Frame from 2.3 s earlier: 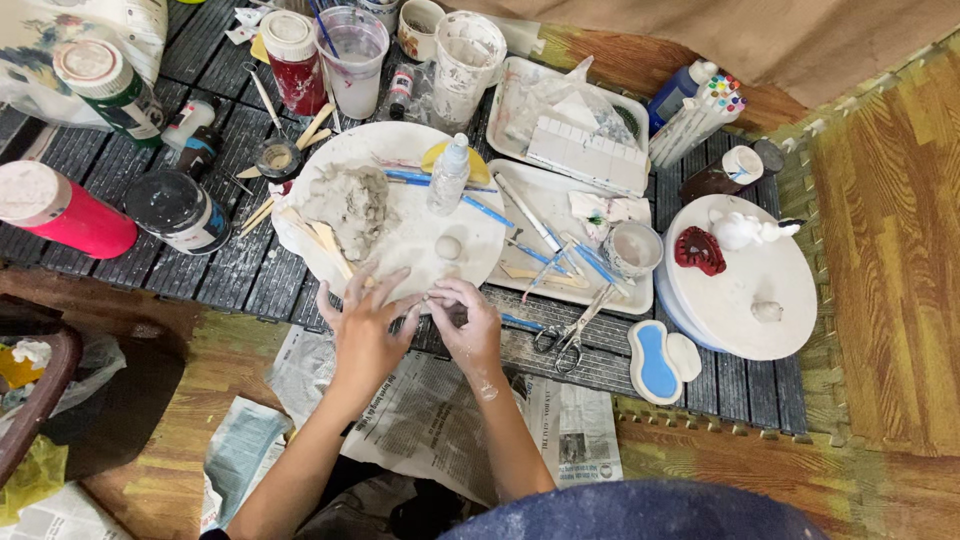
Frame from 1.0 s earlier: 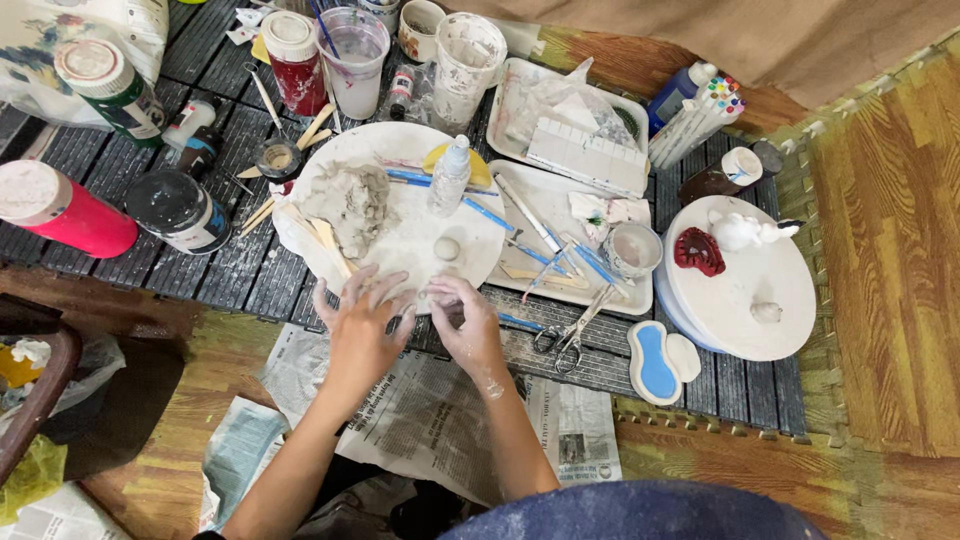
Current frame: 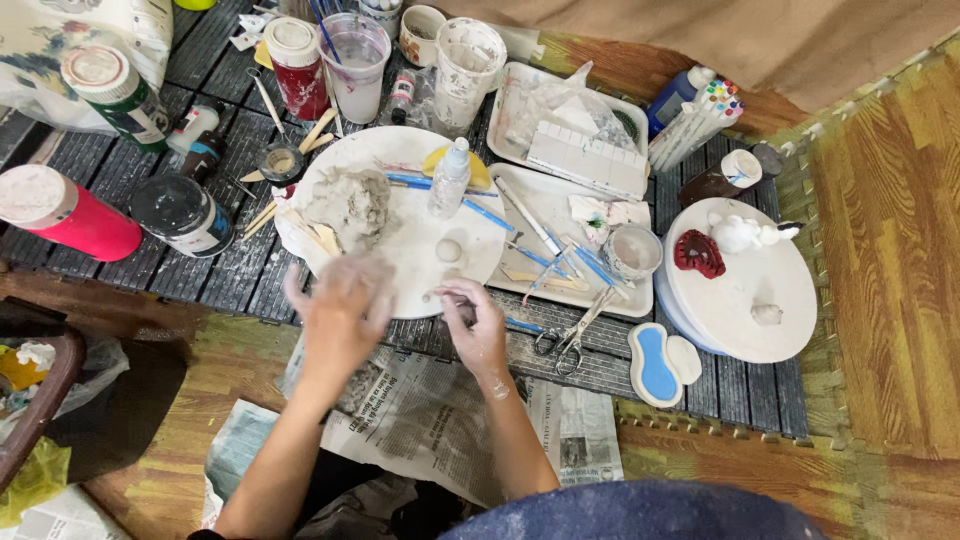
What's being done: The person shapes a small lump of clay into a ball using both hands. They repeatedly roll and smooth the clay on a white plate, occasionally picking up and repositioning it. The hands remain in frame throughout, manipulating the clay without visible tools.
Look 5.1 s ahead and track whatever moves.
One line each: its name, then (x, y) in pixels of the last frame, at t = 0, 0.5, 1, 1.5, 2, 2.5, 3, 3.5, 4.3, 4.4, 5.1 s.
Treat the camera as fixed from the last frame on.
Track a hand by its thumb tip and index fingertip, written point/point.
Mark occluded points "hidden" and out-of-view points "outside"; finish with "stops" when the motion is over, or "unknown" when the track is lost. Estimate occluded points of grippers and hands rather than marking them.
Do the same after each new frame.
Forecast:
small gray clay ball: hidden hidden (373, 208) (404, 257) (416, 312) (423, 315) (430, 335) (471, 328) (464, 318) (451, 319) (448, 325)
left hand: (391, 293)/(388, 273) (363, 232)/(355, 196) (360, 230)/(352, 198) (382, 275)/(376, 252) (414, 323)/(413, 302) (416, 323)/(415, 308) (361, 233)/(349, 226) (366, 257)/(332, 219) (435, 336)/(434, 317) stops
right hand: (444, 299)/(447, 282) (367, 221)/(374, 197) (378, 215)/(381, 207) (406, 270)/(407, 253) (424, 321)/(428, 310) (426, 323)/(433, 317) (432, 336)/(435, 327) (473, 321)/(475, 312) (488, 315)/(463, 317) (476, 321)/(456, 313) (451, 330)/(448, 322)

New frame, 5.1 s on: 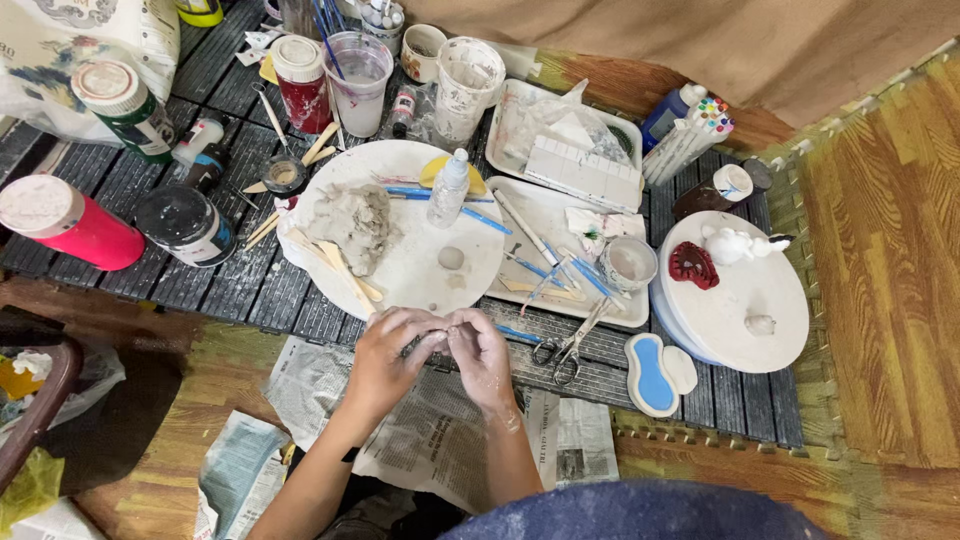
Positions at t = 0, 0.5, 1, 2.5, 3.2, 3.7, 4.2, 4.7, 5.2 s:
small gray clay ball: (449, 326) (396, 313) (385, 320) hidden (410, 329) (445, 317) (461, 318) (459, 314) (449, 312)
left hand: (440, 339)/(439, 321) (391, 316)/(395, 307) (381, 324)/(373, 315) (379, 319)/(414, 260) (370, 285)/(435, 267) (364, 290)/(425, 266) (322, 290)/(354, 282) (410, 321)/(412, 305) (421, 328)/(423, 308)
right hand: (451, 331)/(448, 323) (381, 223)/(385, 213) (392, 243)/(388, 217) (384, 367)/(388, 265) (422, 346)/(421, 326) (443, 336)/(449, 334) (471, 317)/(468, 312) (464, 313)/(462, 308) (455, 310)/(456, 303)

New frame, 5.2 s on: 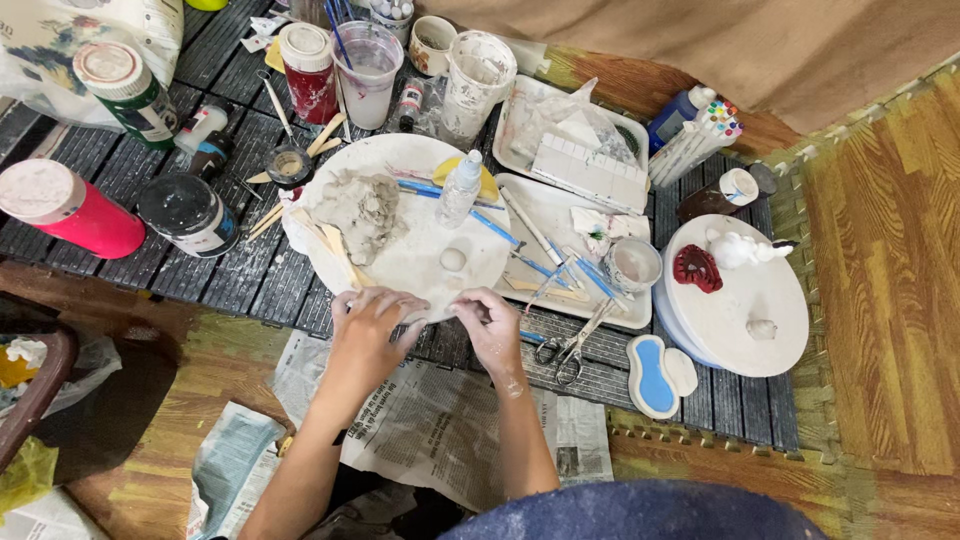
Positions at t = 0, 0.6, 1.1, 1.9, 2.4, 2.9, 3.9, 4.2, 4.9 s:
left hand: (421, 326)/(423, 306) (422, 318)/(419, 303) (424, 318)/(424, 303) (423, 321)/(426, 304) (420, 321)/(423, 302) (424, 327)/(420, 308) (427, 325)/(427, 302) (420, 319)/(421, 301) (399, 304)/(403, 283)

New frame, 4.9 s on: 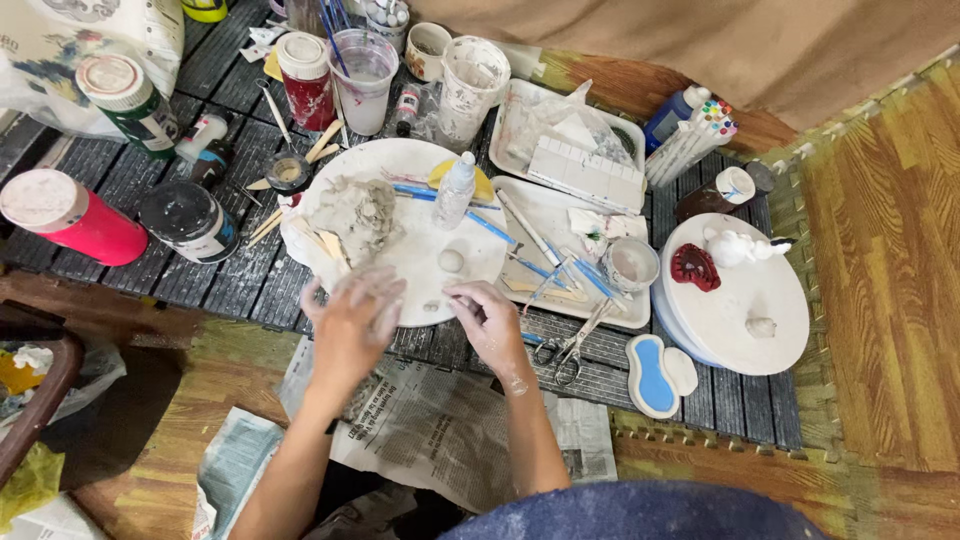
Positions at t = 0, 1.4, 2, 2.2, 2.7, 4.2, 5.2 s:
small gray clay piece: hidden (379, 221) (392, 225) (400, 249) (403, 248) hidden hidden
left hand: (400, 307)/(403, 287) (376, 246)/(375, 211) (383, 248)/(371, 209) (382, 256)/(371, 210) (381, 260)/(371, 216) (382, 312)/(445, 260) (379, 303)/(418, 272)
right hand: (451, 303)/(446, 289) (385, 228)/(390, 205) (396, 227)/(393, 215) (421, 229)/(407, 221) (409, 242)/(406, 237) (401, 423)/(426, 325) (474, 335)/(481, 330)

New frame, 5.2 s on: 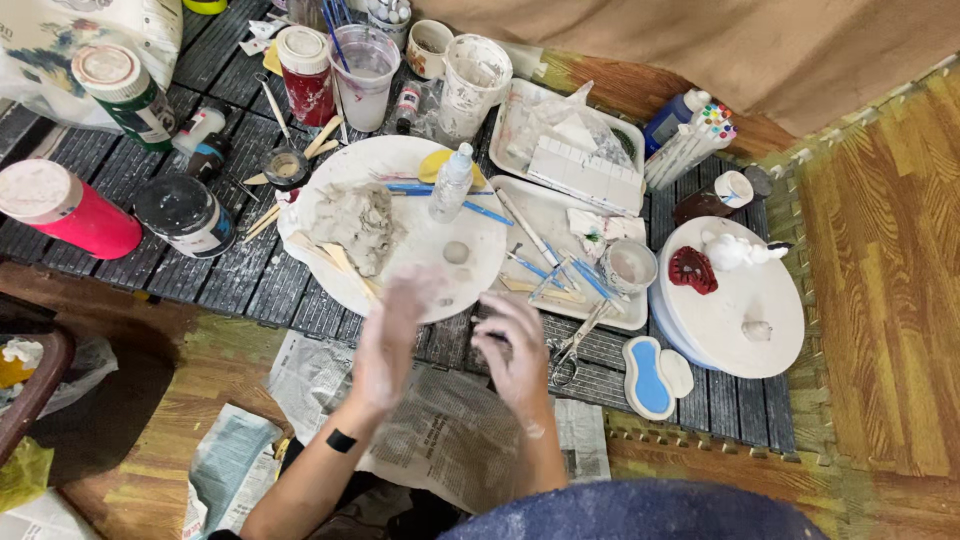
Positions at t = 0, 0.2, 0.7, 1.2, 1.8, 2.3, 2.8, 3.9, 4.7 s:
small gray clay piece: hidden (481, 301) (451, 294) (447, 297) (444, 299) stops
left hand: (379, 301)/(417, 270) (399, 298)/(395, 271) (437, 307)/(439, 286) (437, 307)/(441, 290) (435, 306)/(438, 290) (432, 309)/(436, 290) (435, 312)/(441, 299) (428, 305)/(435, 296) (359, 269)/(349, 262)
right hand: (471, 335)/(479, 330) (482, 309)/(482, 297) (461, 301)/(459, 281) (455, 305)/(458, 286) (456, 306)/(457, 286) (456, 305)/(456, 280) (455, 309)/(455, 297) (452, 306)/(450, 295) (460, 306)/(462, 294)

